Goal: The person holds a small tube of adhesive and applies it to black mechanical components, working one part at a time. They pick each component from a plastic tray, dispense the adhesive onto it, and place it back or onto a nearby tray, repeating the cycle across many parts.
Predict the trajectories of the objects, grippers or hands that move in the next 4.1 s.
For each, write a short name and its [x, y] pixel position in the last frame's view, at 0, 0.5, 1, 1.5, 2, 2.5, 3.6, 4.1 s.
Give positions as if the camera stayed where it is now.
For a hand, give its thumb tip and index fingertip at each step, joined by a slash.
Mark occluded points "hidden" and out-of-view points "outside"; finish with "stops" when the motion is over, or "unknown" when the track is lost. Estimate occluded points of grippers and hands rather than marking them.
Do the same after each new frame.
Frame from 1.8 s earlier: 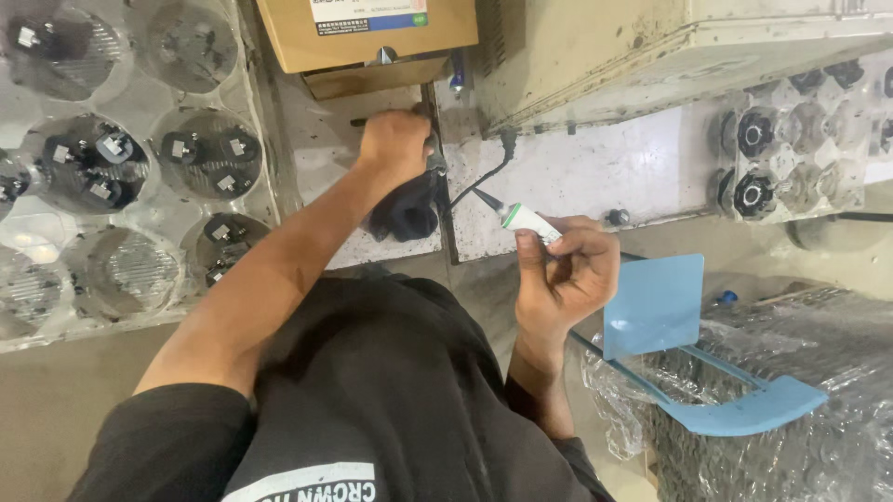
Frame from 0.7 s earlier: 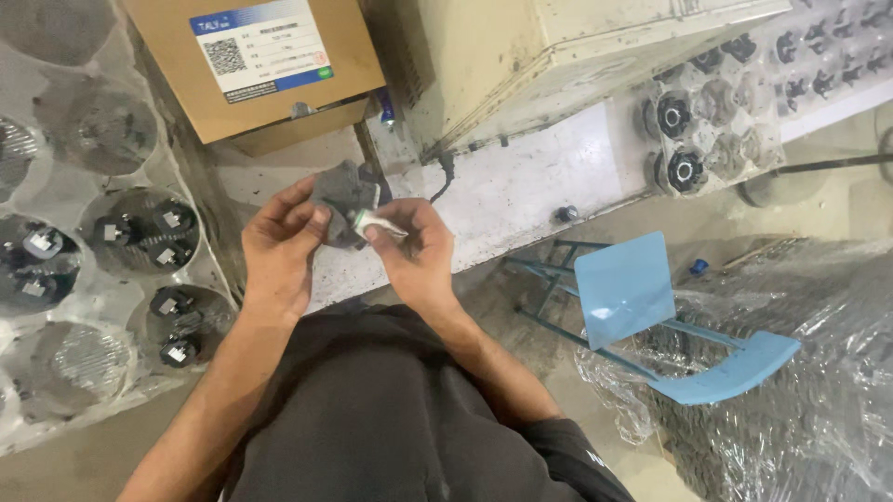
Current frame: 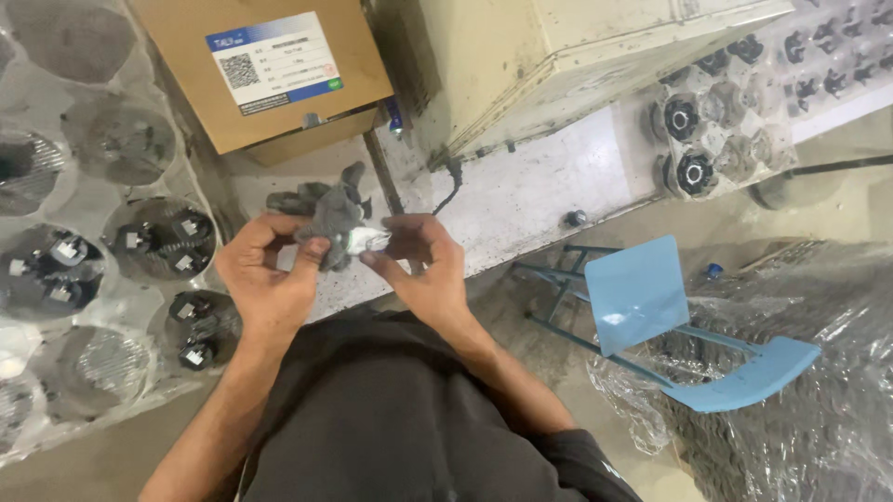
white adhesive tube with dark nozzle: [368, 241] [362, 237] [362, 240] [367, 251] [369, 266] [355, 272] [365, 273] [362, 273]
grey knit glove used as a rag: [332, 213] [317, 211] [303, 202] [308, 206] [326, 210] [320, 216] [339, 226] [332, 227]
left hand: [324, 236]/[308, 228] [316, 236]/[293, 227] [307, 246]/[281, 232] [303, 243]/[279, 227] [310, 234]/[292, 214] [303, 241]/[291, 225] [320, 247]/[310, 229] [323, 249]/[310, 231]
right hand: [368, 254]/[387, 223] [381, 260]/[381, 214] [386, 237]/[384, 229] [394, 250]/[379, 230] [369, 292]/[368, 290] [375, 276]/[365, 283] [374, 270]/[382, 283] [353, 293]/[352, 291]

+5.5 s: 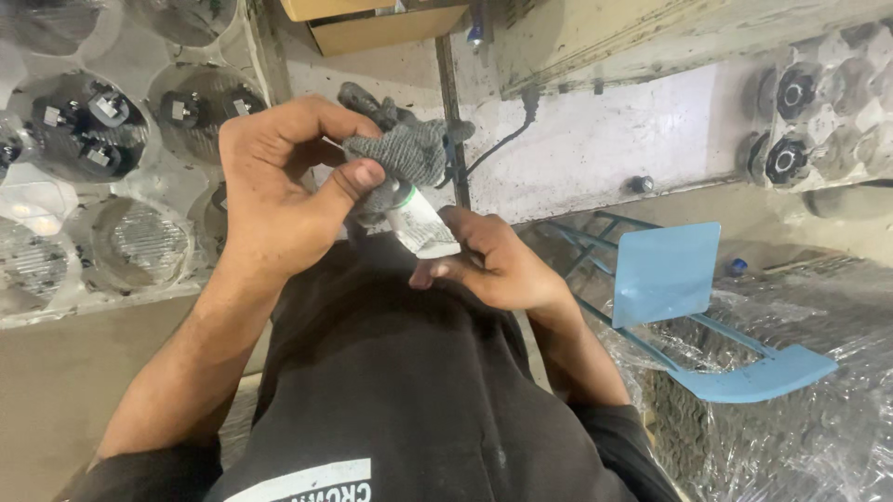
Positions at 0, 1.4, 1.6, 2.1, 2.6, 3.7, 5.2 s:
white adhesive tube with dark nozzle: [416, 222] [436, 237] [453, 241] [454, 220] [469, 250] [458, 266] [494, 239]
grey knit glove used as a rag: [405, 148] [424, 160] [419, 163] [420, 160] [403, 168] [427, 182] [430, 182]
left hand: [379, 165]/[373, 141] [408, 175]/[404, 157] [407, 180]/[403, 161] [421, 205]/[408, 186] [398, 194]/[381, 184] [428, 219]/[415, 201] [438, 217]/[425, 207]
right hand: [437, 257]/[423, 243] [450, 278]/[430, 258] [474, 281]/[448, 265] [469, 238]/[458, 215] [519, 305]/[517, 287] [466, 295]/[496, 293] [480, 237]/[517, 224]

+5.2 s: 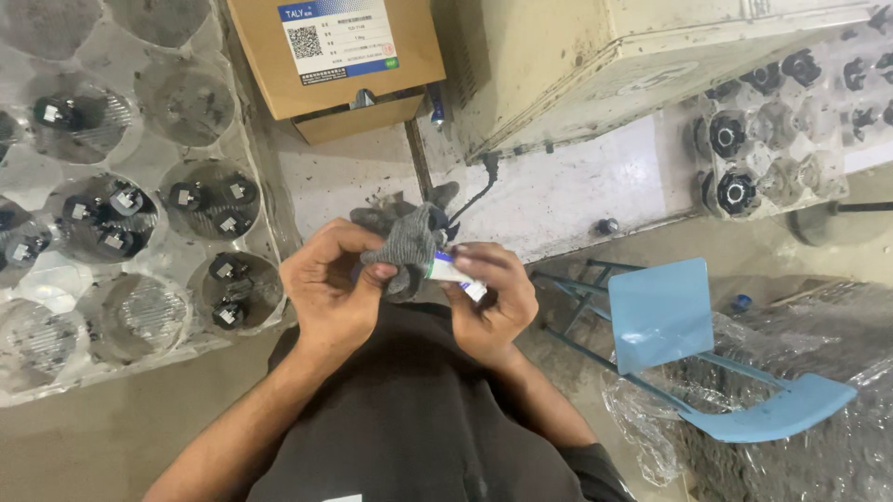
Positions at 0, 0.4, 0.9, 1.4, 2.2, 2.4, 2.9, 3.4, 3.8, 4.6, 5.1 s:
white adhesive tube with dark nozzle: [449, 272] [434, 269] [436, 242] [474, 224] [273, 197] [244, 220] [212, 280] [186, 272] [143, 287] outside outside
grey knit glove used as a rag: [406, 238] [385, 236] [383, 249] [425, 163] [409, 162] stops
round black component with label: [6, 219] [6, 219] [6, 219] [6, 219] [6, 219] [6, 219] [6, 219] outside outside outside outside
left hand: [395, 255]/[382, 248] [365, 255]/[364, 245] [366, 242]/[369, 236] [392, 182]/[409, 170] [70, 270]/[80, 237] outside outside outside outside outside outside
right hand: [439, 273]/[465, 255] [427, 276]/[449, 261] [436, 253]/[448, 230] [491, 233]/[484, 210] [287, 212]/[280, 189] [259, 236]/[251, 215] [219, 303]/[224, 272] [194, 288]/[197, 261] [150, 301]/[157, 265] outside outside

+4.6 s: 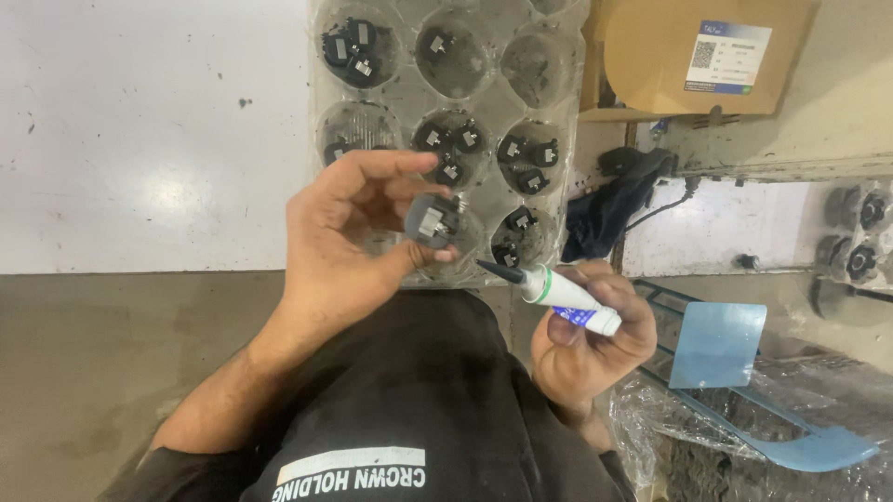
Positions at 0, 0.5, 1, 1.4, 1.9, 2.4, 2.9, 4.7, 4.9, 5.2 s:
white adhesive tube with dark nozzle: [558, 293] [541, 302] [546, 313] [550, 313] [548, 297] [564, 284] [564, 276] [619, 278] [654, 280] [650, 276]
round black component with label: [433, 220] [452, 238] [466, 249] [465, 246] [479, 246] [493, 258] [488, 251] [360, 122] stops
round black component with label: [361, 33] [361, 33] [361, 33] [361, 33] [361, 33] [361, 33] hidden hidden hidden [401, 93]
left hand: [440, 241]/[432, 170] [448, 254]/[452, 204] [463, 267]/[464, 214] [462, 265]/[467, 211] [480, 273]/[483, 213] [489, 282]/[506, 231] [476, 270]/[495, 225] unknown
right hand: [558, 321]/[603, 287] [526, 316]/[577, 309] [533, 324]/[575, 324] [539, 323]/[579, 326] [540, 308]/[586, 310] [557, 294]/[604, 297] [559, 281]/[602, 287] [630, 291]/[665, 288] [655, 305]/[688, 295] [655, 302]/[686, 293]

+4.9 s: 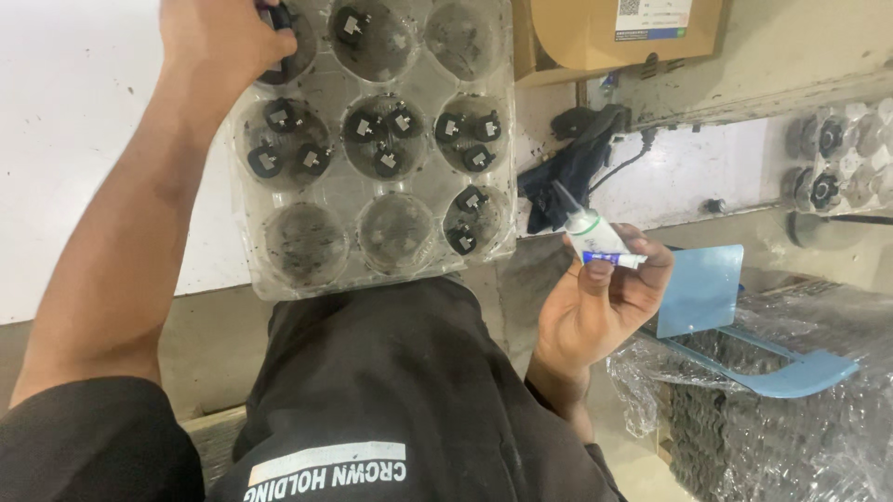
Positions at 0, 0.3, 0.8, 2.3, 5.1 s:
white adhesive tube with dark nozzle: [596, 237] [591, 234] [531, 280] [488, 322] [630, 263]
round black component with label: hidden [324, 79] [422, 222] [417, 251] hidden
right hand: [598, 263]/[630, 247] [597, 259]/[628, 246] [528, 300]/[581, 300] [484, 337]/[524, 353] [633, 277]/[674, 289]

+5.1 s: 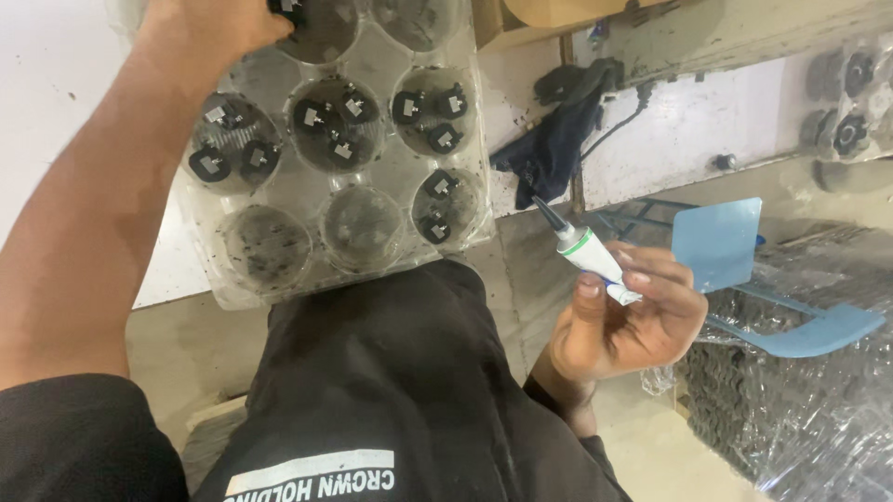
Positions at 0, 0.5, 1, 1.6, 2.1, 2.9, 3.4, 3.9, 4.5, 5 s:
white adhesive tube with dark nozzle: [590, 257] [628, 253] [630, 251] [606, 238] [603, 229] [460, 290] [439, 301] [441, 305] [447, 290] [442, 283]
round black component with label: [162, 38] [162, 38] [162, 38] [162, 38] [161, 32] [329, 263] [326, 257] [322, 254] [364, 269] [352, 260]
right hand: [593, 274]/[642, 284] [634, 267]/[676, 278] [632, 266]/[675, 276] [610, 250]/[656, 259] [619, 243]/[650, 247] [458, 305]/[505, 287] [430, 318]/[480, 307] [438, 317]/[482, 309] [450, 303]/[496, 301] [437, 294]/[488, 290]

